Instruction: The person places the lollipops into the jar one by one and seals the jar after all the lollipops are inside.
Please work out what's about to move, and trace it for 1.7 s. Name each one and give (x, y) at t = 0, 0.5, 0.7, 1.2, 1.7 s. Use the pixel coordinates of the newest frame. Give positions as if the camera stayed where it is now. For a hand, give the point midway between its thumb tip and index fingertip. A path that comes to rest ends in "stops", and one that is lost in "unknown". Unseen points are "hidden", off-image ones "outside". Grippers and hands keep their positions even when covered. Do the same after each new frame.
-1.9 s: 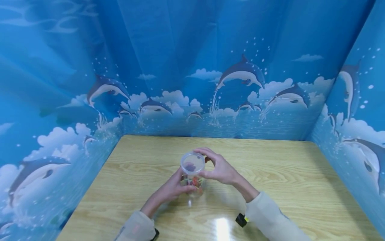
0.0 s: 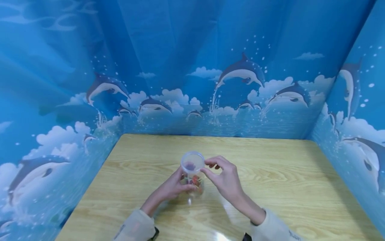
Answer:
right hand: (201, 167) (193, 159) (196, 160) (196, 158) (195, 161)

